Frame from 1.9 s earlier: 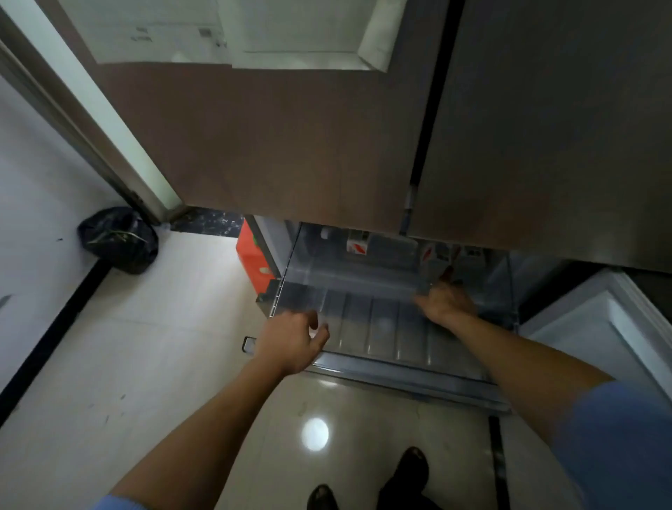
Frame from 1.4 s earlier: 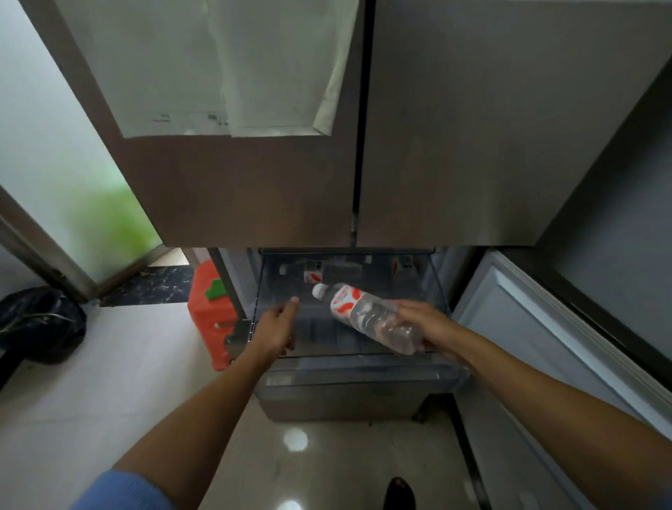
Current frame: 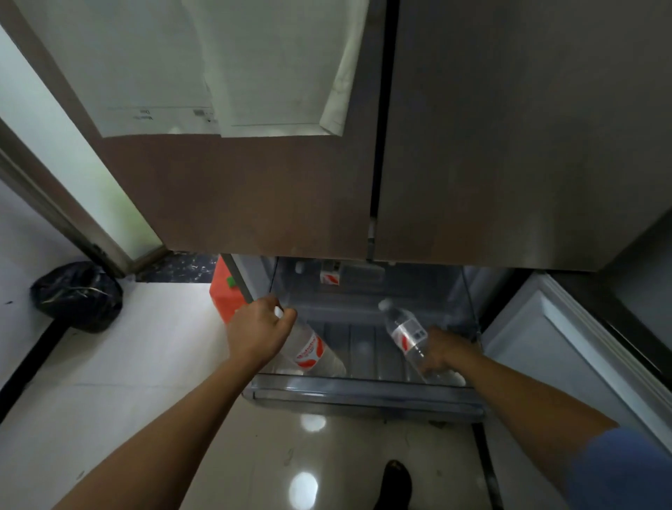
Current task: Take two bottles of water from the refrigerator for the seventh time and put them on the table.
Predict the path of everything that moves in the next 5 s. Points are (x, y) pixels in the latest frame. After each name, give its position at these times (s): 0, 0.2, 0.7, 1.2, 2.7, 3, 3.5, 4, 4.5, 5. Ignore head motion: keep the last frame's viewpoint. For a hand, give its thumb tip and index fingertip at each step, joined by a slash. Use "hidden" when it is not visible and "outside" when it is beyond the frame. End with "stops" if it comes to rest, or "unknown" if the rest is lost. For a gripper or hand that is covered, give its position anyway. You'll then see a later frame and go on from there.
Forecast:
clear water bottle with red label: (415, 341) (402, 352) (398, 360) (434, 363) hidden hidden hidden hidden hidden hidden
left hand: (289, 305)/(281, 314) (300, 308)/(291, 316) (299, 317)/(289, 324) (314, 296)/(296, 294) unknown
right hand: (417, 375)/(430, 341) (404, 376)/(412, 340) (366, 331)/(366, 325) (420, 322)/(438, 317) unknown

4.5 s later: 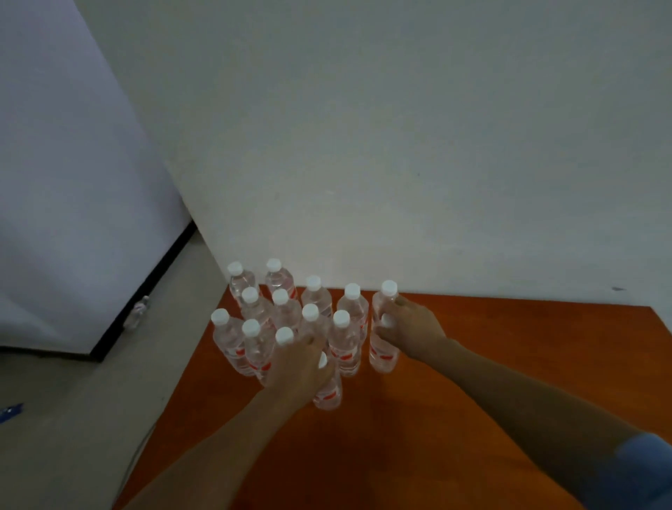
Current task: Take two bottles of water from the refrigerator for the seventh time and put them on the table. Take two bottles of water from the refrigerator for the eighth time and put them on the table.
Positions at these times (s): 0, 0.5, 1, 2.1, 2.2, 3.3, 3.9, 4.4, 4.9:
clear water bottle with red label: (327, 385) (330, 379) (323, 363) stops
clear water bottle with red label: (384, 345) (375, 346) (373, 335) stops
left hand: (334, 353)/(325, 344) (342, 341)/(332, 331) (413, 384)/(402, 377) unknown
right hand: (375, 323)/(381, 308) (366, 324)/(377, 304) (471, 417)/(490, 394) unknown

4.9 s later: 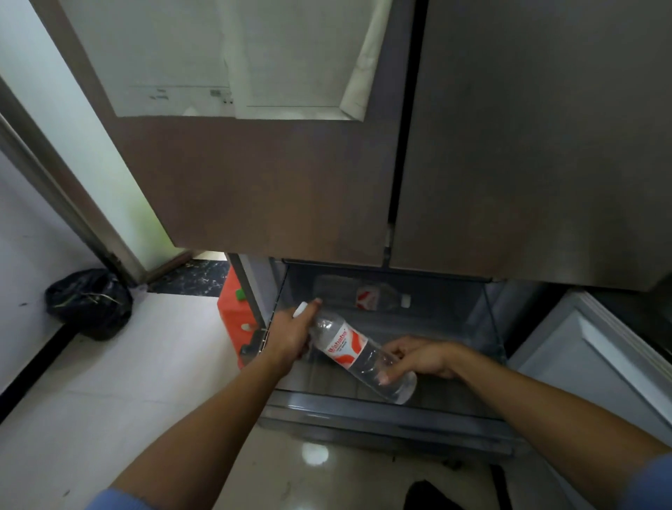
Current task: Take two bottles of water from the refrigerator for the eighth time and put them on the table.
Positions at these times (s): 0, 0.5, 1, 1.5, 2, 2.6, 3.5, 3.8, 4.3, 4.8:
clear water bottle with red label: (355, 352) (337, 364) (296, 365) (247, 313) outside hidden hidden hidden hidden hidden
clear water bottle with red label: (362, 295) (350, 317) (341, 319) (352, 288) outside hidden hidden hidden hidden hidden
left hand: (317, 301)/(316, 324) (304, 318)/(299, 330) (292, 320)/(280, 321) (214, 255)/(183, 264) outside unknown
right hand: (380, 382)/(372, 370) (376, 316)/(387, 319) (371, 304)/(380, 307) (392, 230)/(414, 237) outside unknown

